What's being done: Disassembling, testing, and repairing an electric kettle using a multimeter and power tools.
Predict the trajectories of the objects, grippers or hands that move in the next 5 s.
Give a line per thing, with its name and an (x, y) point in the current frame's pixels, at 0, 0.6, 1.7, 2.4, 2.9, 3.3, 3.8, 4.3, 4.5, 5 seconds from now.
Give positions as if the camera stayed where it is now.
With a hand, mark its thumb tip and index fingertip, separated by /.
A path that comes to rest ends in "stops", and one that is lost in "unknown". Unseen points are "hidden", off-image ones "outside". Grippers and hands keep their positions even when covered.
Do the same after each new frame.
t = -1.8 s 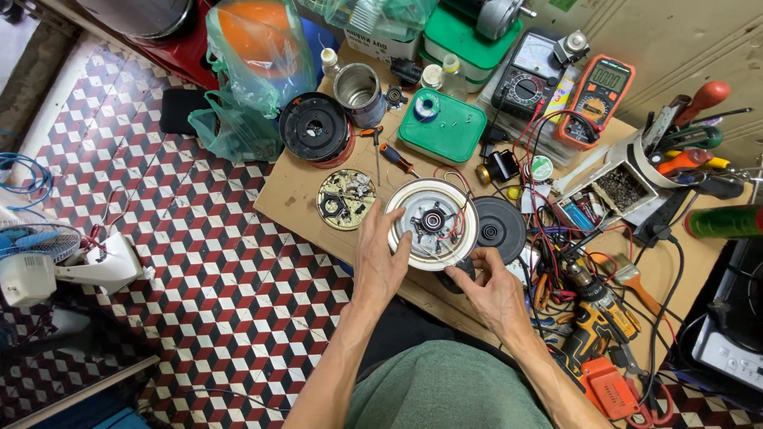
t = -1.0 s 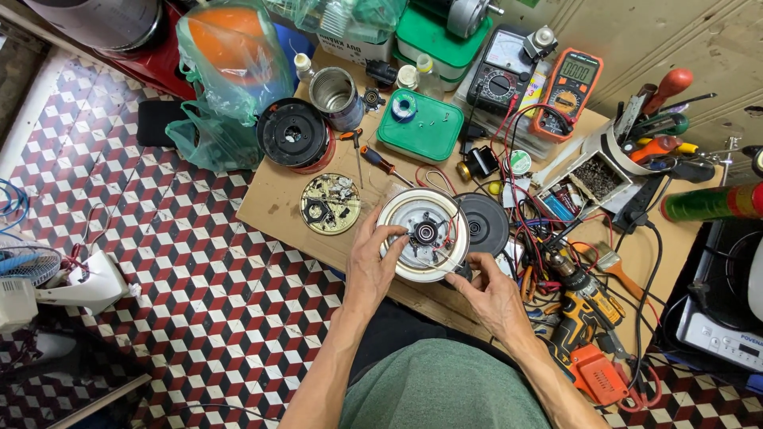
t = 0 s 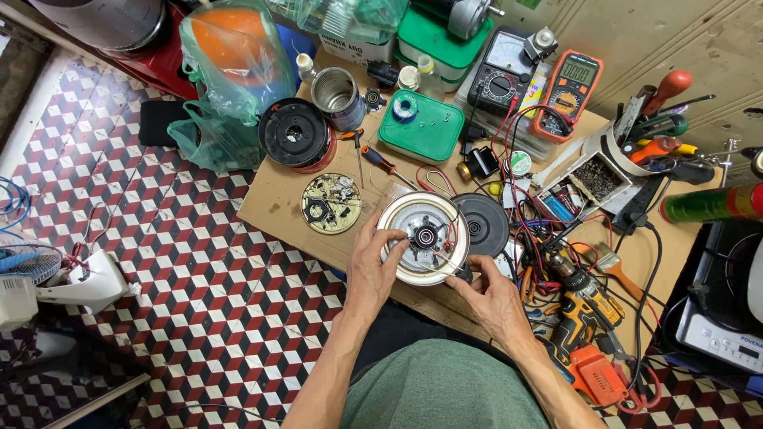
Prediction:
stainless steel electric kettle with black handle: (423, 240) (423, 240) (409, 240) (410, 240) (399, 226) (394, 227) (374, 250) (354, 255) (353, 252) (382, 227)
left hand: (405, 245)/(401, 236) (413, 250)/(403, 234) (402, 239)/(394, 227) (406, 252)/(397, 229) (390, 243)/(358, 216) (358, 232)/(354, 221) (318, 249)/(333, 245) (319, 265)/(345, 254) (328, 266)/(345, 258) (335, 252)/(348, 248)
right hand: (450, 282)/(464, 264) (451, 283)/(464, 264) (441, 276)/(456, 254) (455, 275)/(465, 248) (431, 278)/(445, 253) (412, 300)/(423, 270) (457, 248)/(445, 244) (428, 228)/(408, 221) (430, 228)/(405, 232) (428, 242)/(426, 253)

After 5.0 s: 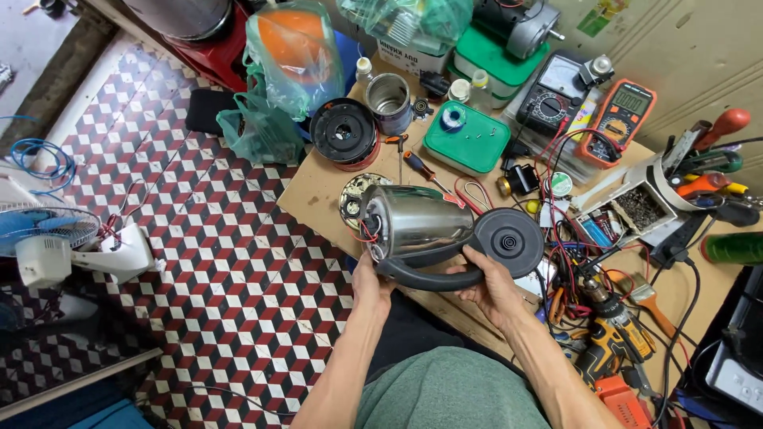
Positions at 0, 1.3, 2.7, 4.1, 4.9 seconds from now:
stainless steel electric kettle with black handle: (420, 229) (452, 237) (454, 242) (453, 254) (447, 236)
black kettle lid with pink ring: hidden hidden (445, 215) (446, 231) (441, 223)
left hand: (368, 249)/(381, 247) (401, 303)/(410, 303) (470, 262)/(469, 230) (438, 238)/(413, 210) (450, 250)/(436, 195)
right hand: (468, 248)/(463, 259) (509, 239)/(525, 218) (473, 267)/(491, 232) (491, 269)/(481, 253) (464, 285)/(469, 237)

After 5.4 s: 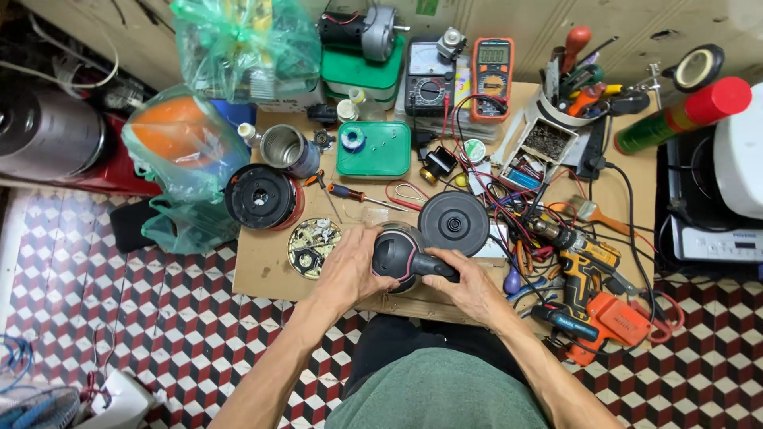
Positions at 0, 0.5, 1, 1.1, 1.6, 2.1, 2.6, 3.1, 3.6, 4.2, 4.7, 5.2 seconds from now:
stainless steel electric kettle with black handle: (397, 257) (389, 254) (374, 250) (379, 250) (378, 260) (378, 260) (374, 259) (371, 260) (385, 251) (387, 254) (392, 252) (397, 247)
black kettle lid with pink ring: (392, 255) (389, 246) (373, 244) (378, 247) (386, 268) (383, 272) (384, 274) (385, 275) (382, 279) (272, 227) (269, 190) (264, 186)
left hand: (396, 290)/(381, 229) (401, 277)/(385, 242) (380, 267)/(366, 226) (386, 265)/(364, 217) (398, 287)/(394, 261) (396, 293)/(395, 262) (397, 295)/(394, 265) (398, 295)/(393, 267) (396, 297)/(397, 265) (292, 231)/(290, 224) (278, 211)/(255, 201) (356, 245)/(356, 232)
right hand: (424, 281)/(425, 253) (422, 279)/(428, 257) (404, 280)/(415, 254) (403, 279)/(413, 252) (420, 285)/(415, 266) (416, 290)/(421, 278) (416, 289)/(417, 274) (410, 287)/(414, 268) (421, 292)/(425, 266) (413, 301)/(436, 270) (417, 301)/(441, 269) (425, 262)/(445, 254)

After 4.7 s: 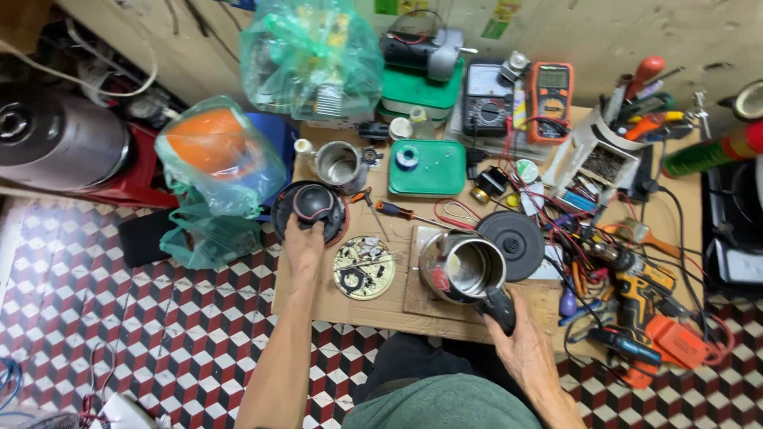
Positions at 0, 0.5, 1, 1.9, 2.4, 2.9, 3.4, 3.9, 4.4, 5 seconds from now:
stainless steel electric kettle with black handle: (465, 268) (469, 263) (423, 274) (454, 271) (473, 261) (475, 260) (470, 262) (471, 260) (466, 245) (506, 238)
purple-handled screwdriver: (568, 304) (568, 304) (568, 304) (568, 304) (568, 304) (557, 289) (604, 324) (556, 301) stops
yellow and black cordless drill: (638, 290) (638, 290) (638, 290) (638, 290) (638, 290) (638, 290) (638, 290) (640, 281) (622, 271) (719, 298)
left hand: (319, 224)/(292, 213) (417, 261)/(408, 246) (366, 246)/(379, 236) (436, 251)/(419, 224) (505, 311)/(462, 254) (514, 293)/(466, 252) (509, 293)/(485, 277) (514, 306)/(490, 294) (518, 280)/(489, 281) (540, 271)/(530, 243)
right hand: (488, 318)/(510, 285) (504, 279)/(519, 270) (491, 270)/(473, 277) (523, 296)/(504, 305) (574, 303)/(572, 291) (545, 294)/(560, 282) (609, 319)/(600, 324) (626, 292)/(634, 291) (596, 287)/(617, 287) (686, 316)/(690, 303)

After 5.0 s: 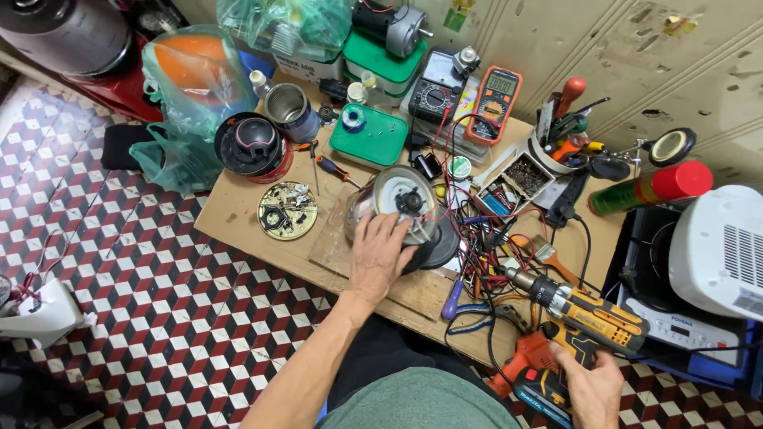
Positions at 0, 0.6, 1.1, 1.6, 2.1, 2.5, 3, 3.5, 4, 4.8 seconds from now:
stainless steel electric kettle with black handle: (393, 212) (332, 224) (331, 211) stops
yellow and black cordless drill: (582, 331) (527, 307) (495, 275) (491, 265) (487, 262) (489, 259) (488, 256) (489, 249) (495, 253) (497, 261)
left hand: (418, 253)/(411, 221) (369, 255)/(362, 221) (376, 234)/(362, 204) (380, 230)/(371, 195) (380, 230)/(372, 198) (380, 232)/(371, 199) (379, 233)/(371, 200) (379, 233)/(372, 203) (381, 234)/(375, 205) (384, 236)/(377, 207)
right hand: (555, 346)/(567, 339) (507, 299)/(503, 282) (480, 272)/(473, 261) (475, 263)/(467, 256) (471, 263)/(462, 255) (476, 260)/(468, 257) (477, 258)/(466, 257) (475, 253)/(466, 256) (478, 257)/(469, 258) (481, 262)/(466, 265)

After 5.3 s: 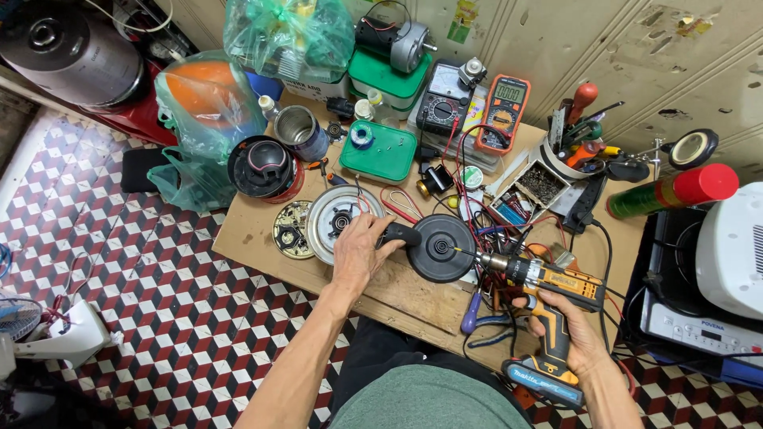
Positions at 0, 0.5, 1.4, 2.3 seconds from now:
stainless steel electric kettle with black handle: (349, 225) (346, 226) (366, 235) (400, 223)
yellow and black cordless drill: (553, 293) (564, 310) (553, 300) (553, 300)
left hand: (400, 245)/(391, 216) (378, 256)/(361, 216) (366, 242)/(315, 201) (400, 241)/(351, 241)
right hand: (543, 293)/(527, 289) (551, 321)/(558, 334) (405, 248)/(411, 224) (440, 228)/(446, 233)

